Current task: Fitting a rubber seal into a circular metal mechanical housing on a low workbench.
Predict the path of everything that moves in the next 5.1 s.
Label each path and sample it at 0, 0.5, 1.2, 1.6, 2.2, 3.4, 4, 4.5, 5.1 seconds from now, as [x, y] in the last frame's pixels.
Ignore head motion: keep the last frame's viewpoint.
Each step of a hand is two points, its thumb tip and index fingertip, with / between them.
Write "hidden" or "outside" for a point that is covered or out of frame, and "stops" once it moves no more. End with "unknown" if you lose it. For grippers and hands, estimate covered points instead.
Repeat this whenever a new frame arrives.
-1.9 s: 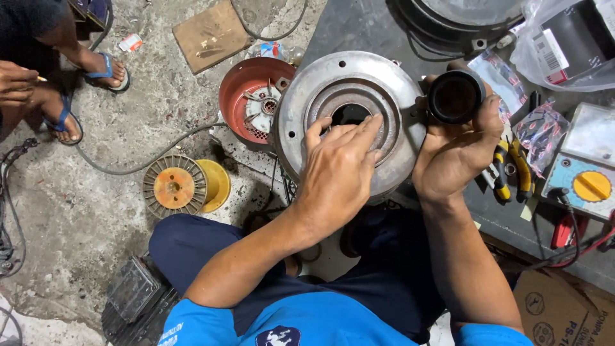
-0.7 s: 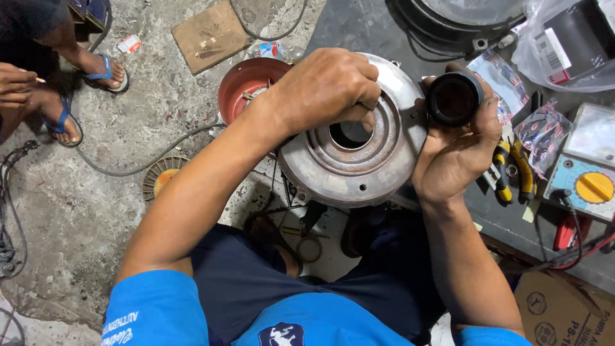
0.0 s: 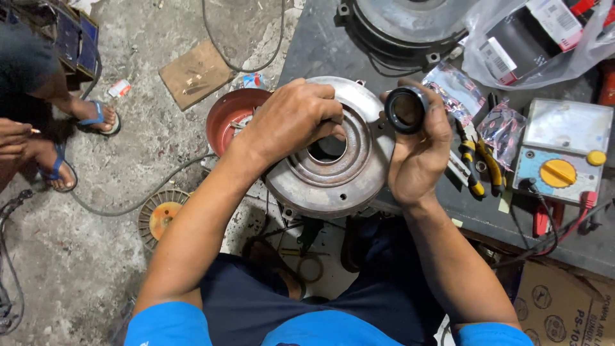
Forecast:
black rubber seal ring: [406, 110] [408, 105] [404, 108] [402, 108] [399, 110] [326, 137] stops
left hand: [337, 129]/[329, 124] [326, 136]/[343, 117] [376, 163]/[361, 120] [366, 161]/[359, 116] [332, 138]/[345, 111] [278, 118]/[296, 103] [290, 129]/[304, 118] [318, 156]/[319, 124] [317, 166]/[315, 108]
right hand: [433, 108]/[408, 81] [439, 106]/[406, 74] [430, 106]/[402, 76] [430, 105]/[400, 75] [426, 110]/[397, 79] [327, 163]/[318, 107] [323, 165]/[323, 118] [344, 157]/[337, 125] [336, 161]/[340, 119]

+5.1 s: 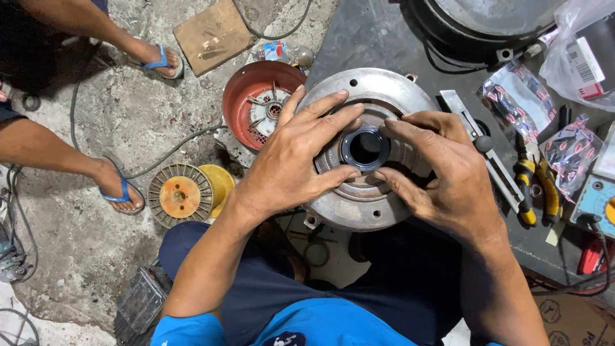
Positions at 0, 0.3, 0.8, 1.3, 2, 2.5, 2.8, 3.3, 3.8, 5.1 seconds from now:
left hand: [351, 177]/[360, 109] [351, 178]/[362, 111] [349, 178]/[361, 114] [348, 177]/[362, 114] [349, 181]/[365, 113] [353, 180]/[367, 117] [351, 179]/[366, 118] [353, 180]/[368, 119] [351, 184]/[366, 117] [350, 185]/[365, 110]
right hand: [377, 176]/[390, 126] [376, 175]/[389, 128] [376, 176]/[388, 128] [374, 176]/[388, 128] [372, 180]/[388, 122] [368, 181]/[382, 128] [368, 180]/[382, 128] [369, 181]/[383, 128] [367, 184]/[379, 129] [375, 183]/[385, 121]

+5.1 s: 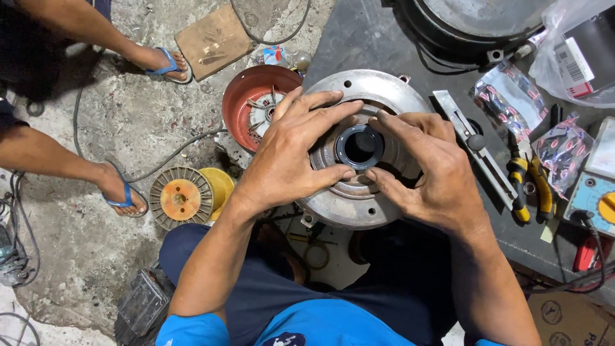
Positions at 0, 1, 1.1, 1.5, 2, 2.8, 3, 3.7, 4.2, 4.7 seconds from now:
right hand: [371, 178]/[379, 118] [365, 179]/[375, 120] [363, 178]/[375, 118] [363, 180]/[373, 118] [367, 180]/[374, 123] [364, 182]/[372, 127] [369, 178]/[368, 144] [368, 176]/[371, 142] [368, 176]/[373, 152] [365, 176]/[371, 157]

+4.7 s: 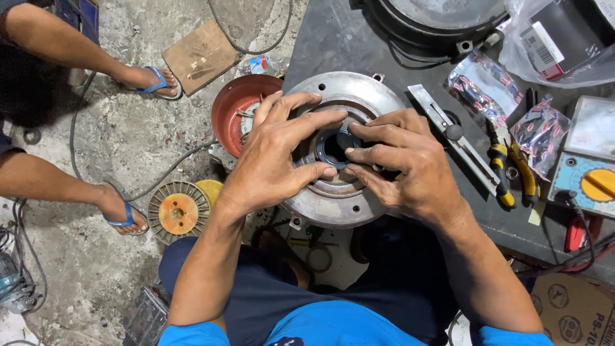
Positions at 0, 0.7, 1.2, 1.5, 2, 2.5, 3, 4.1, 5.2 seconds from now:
left hand: [332, 182]/[343, 115] [321, 152]/[336, 107] [337, 178]/[339, 109] [337, 180]/[341, 114] [337, 182]/[338, 111] [333, 181]/[339, 118] [332, 180]/[340, 116] [322, 178]/[328, 113] [328, 179]/[331, 117]
right hand: [347, 176]/[351, 156] [375, 145]/[360, 125] [375, 148]/[360, 123] [359, 161]/[353, 121] [346, 180]/[349, 125] [347, 179]/[349, 129] [349, 179]/[350, 128] [347, 178]/[350, 117] [381, 157]/[366, 107]

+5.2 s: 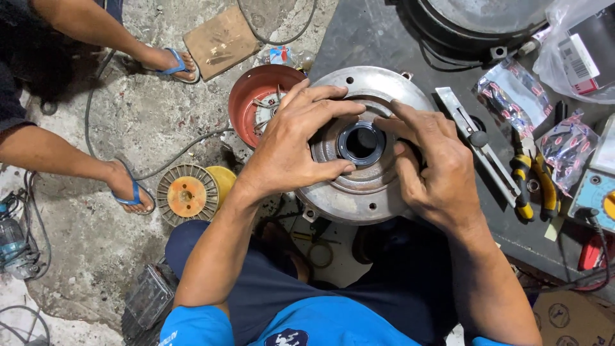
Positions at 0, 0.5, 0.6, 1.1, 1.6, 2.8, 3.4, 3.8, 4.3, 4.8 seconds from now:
round metal housing: [361, 144] [361, 144] [361, 144] [365, 139] [364, 142] [388, 160] [454, 197] [416, 190] [417, 188] [375, 141]
black rubber seal ring: [361, 143] [361, 142] [361, 142] [357, 143] [454, 99] [482, 169] [534, 188] [512, 173] [530, 181] [522, 188]
left hand: [348, 172]/[359, 111] [350, 149]/[352, 106] [335, 129]/[330, 88] [298, 194]/[282, 165] [303, 171]/[303, 165] [404, 277]/[356, 264] outside/[441, 300] [451, 320]/[423, 290] [431, 313]/[416, 283] [382, 261]/[364, 228]
right hand: [405, 155]/[396, 103] [363, 171]/[365, 146] [362, 169]/[366, 148] [348, 168]/[359, 159] [453, 109]/[439, 120] [512, 195]/[461, 174] [552, 224]/[504, 188] [560, 201]/[528, 163] [585, 203]/[537, 164] [587, 210]/[530, 171]

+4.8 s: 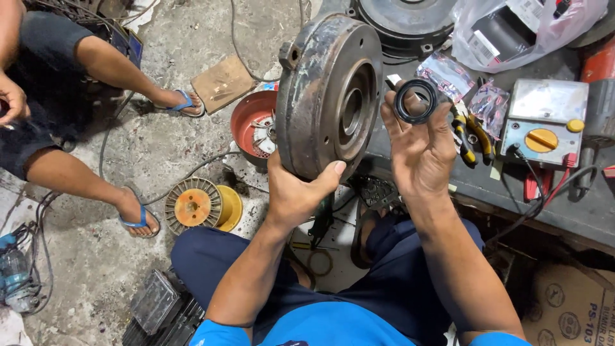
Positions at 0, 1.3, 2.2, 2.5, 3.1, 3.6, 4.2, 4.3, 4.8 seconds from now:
round metal housing: [329, 98] [326, 100] [336, 105] [334, 101] [339, 105] [341, 109] [336, 103] stops
black rubber seal ring: [416, 101] [424, 110] [426, 116] [422, 120] [414, 128] [403, 125] [408, 122] [416, 126] [437, 137]
left hand: [337, 166]/[324, 147] [349, 174]/[335, 144] [343, 179]/[331, 147] [342, 178]/[327, 143] [345, 180]/[331, 137] [346, 182]/[332, 143] [347, 172]/[330, 130] [343, 174]/[325, 140] [344, 176]/[331, 146]
right hand: [451, 102]/[418, 90] [457, 110]/[435, 102] [457, 107]/[412, 88] [388, 158]/[362, 123] [445, 119]/[415, 94] [408, 145]/[423, 98] [382, 136]/[402, 126] [384, 136]/[408, 122] [397, 154]/[425, 140]

